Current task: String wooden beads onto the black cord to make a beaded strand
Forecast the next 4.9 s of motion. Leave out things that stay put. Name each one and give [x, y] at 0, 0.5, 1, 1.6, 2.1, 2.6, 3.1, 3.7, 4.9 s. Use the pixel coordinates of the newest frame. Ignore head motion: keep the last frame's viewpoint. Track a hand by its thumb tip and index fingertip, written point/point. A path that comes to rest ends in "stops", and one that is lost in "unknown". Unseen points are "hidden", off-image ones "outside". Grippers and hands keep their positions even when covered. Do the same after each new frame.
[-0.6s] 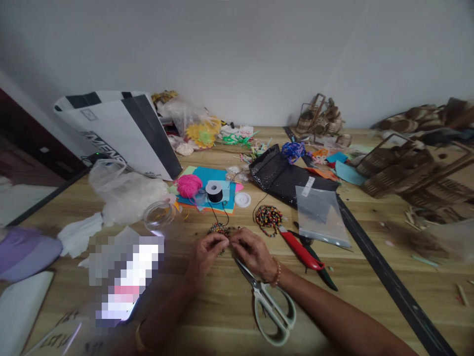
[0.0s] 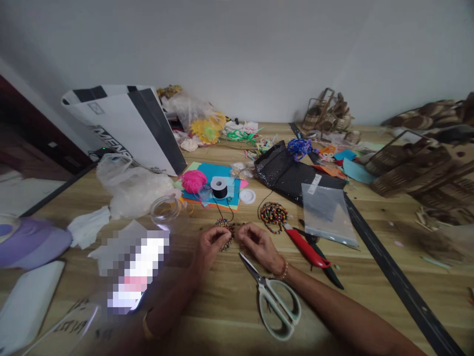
left hand: [230, 236]/[230, 238] [229, 246]/[231, 246] [228, 244]/[232, 243] [226, 240]/[233, 240] [230, 243]/[233, 246] [230, 244]/[233, 246] [228, 233]/[225, 237] [233, 237]/[228, 240] [234, 237]/[231, 242]
right hand: [240, 236]/[240, 239] [241, 235]/[238, 237] [241, 235]/[238, 236] [244, 229]/[245, 232] [245, 227]/[246, 231] [243, 229]/[244, 233] [242, 241]/[241, 245] [242, 245]/[241, 250] [241, 245]/[241, 250]

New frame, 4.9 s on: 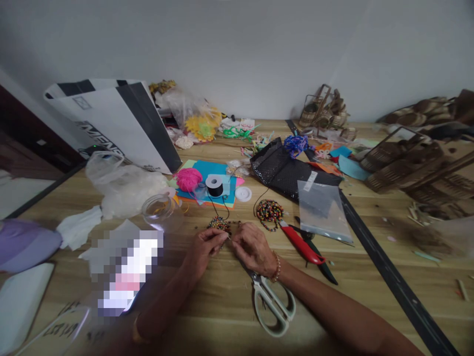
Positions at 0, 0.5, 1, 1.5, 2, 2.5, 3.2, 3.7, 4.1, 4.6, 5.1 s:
left hand: [229, 235]/[226, 240] [228, 235]/[226, 240] [230, 236]/[227, 240] [231, 238]/[228, 243] [229, 237]/[230, 242] [230, 240]/[232, 243] [228, 237]/[229, 241] [227, 236]/[228, 241] [220, 240]/[223, 244] [219, 242]/[222, 245] [226, 236]/[224, 238]
right hand: [236, 243]/[235, 248] [236, 243]/[236, 248] [236, 242]/[235, 248] [235, 242]/[235, 247] [234, 242]/[234, 247] [234, 247]/[230, 237] [233, 238]/[232, 242] [231, 238]/[232, 241] [233, 235]/[234, 239] [233, 234]/[234, 239] [237, 237]/[237, 242]

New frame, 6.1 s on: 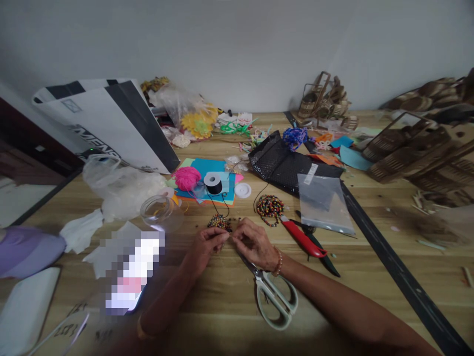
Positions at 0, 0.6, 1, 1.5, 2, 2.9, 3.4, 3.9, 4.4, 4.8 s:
left hand: [229, 235]/[228, 238] [229, 236]/[228, 240] [228, 234]/[227, 242] [228, 232]/[227, 238] [227, 232]/[227, 236] [221, 231]/[224, 232] [218, 232]/[222, 233] [222, 233]/[225, 235] [226, 232]/[223, 235] [228, 233]/[224, 236]
right hand: [236, 239]/[236, 243] [234, 239]/[232, 243] [233, 239]/[231, 242] [237, 230]/[235, 230] [232, 238]/[231, 234] [240, 227]/[240, 231] [240, 226]/[240, 231] [238, 226]/[238, 231] [237, 235]/[237, 239] [236, 240]/[235, 243]

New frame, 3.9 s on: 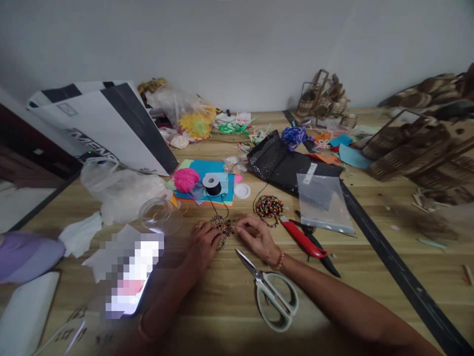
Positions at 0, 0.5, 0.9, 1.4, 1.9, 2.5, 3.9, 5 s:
right hand: [237, 228]/[237, 233] [236, 237]/[236, 241] [235, 242]/[235, 245] [234, 240]/[237, 245] [234, 238]/[236, 246] [234, 238]/[236, 244] [232, 239]/[232, 243] [233, 234]/[234, 238]

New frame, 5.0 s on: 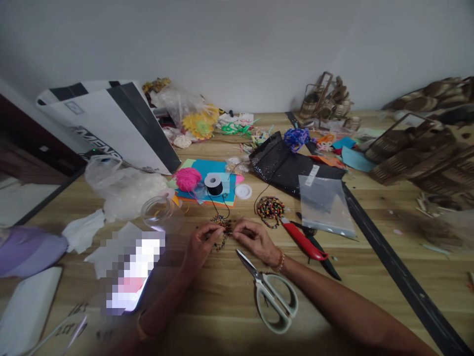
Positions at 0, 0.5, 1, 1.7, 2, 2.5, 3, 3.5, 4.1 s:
left hand: [222, 231]/[224, 233] [223, 235]/[225, 236] [224, 237]/[226, 238] [224, 237]/[228, 239] [224, 234]/[224, 235] [225, 235]/[223, 234] [225, 236]/[224, 233] [226, 237]/[225, 234] [228, 240]/[228, 239]

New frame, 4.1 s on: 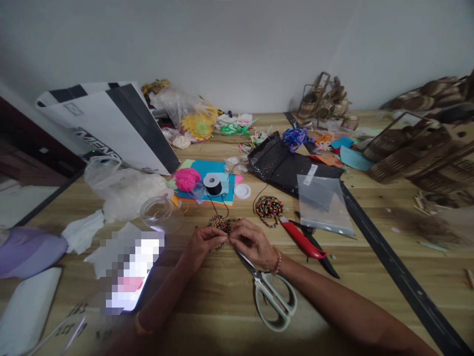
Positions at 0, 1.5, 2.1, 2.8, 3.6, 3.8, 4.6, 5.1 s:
thin cord strung with wooden beads: [229, 235] [231, 230] [234, 234] [233, 238] [244, 232] [242, 232] [236, 224] [232, 226]
left hand: [227, 239]/[227, 239] [223, 233]/[225, 234] [229, 242]/[235, 240] [224, 234]/[230, 234] [237, 238]/[247, 233] [231, 235]/[240, 233] [225, 234]/[237, 217] [225, 229]/[234, 216]
right hand: [232, 240]/[231, 243] [234, 233]/[235, 237] [239, 227]/[240, 229] [248, 221]/[250, 224] [248, 209]/[251, 213] [246, 214]/[248, 217] [239, 223]/[233, 222] [238, 228]/[234, 229]

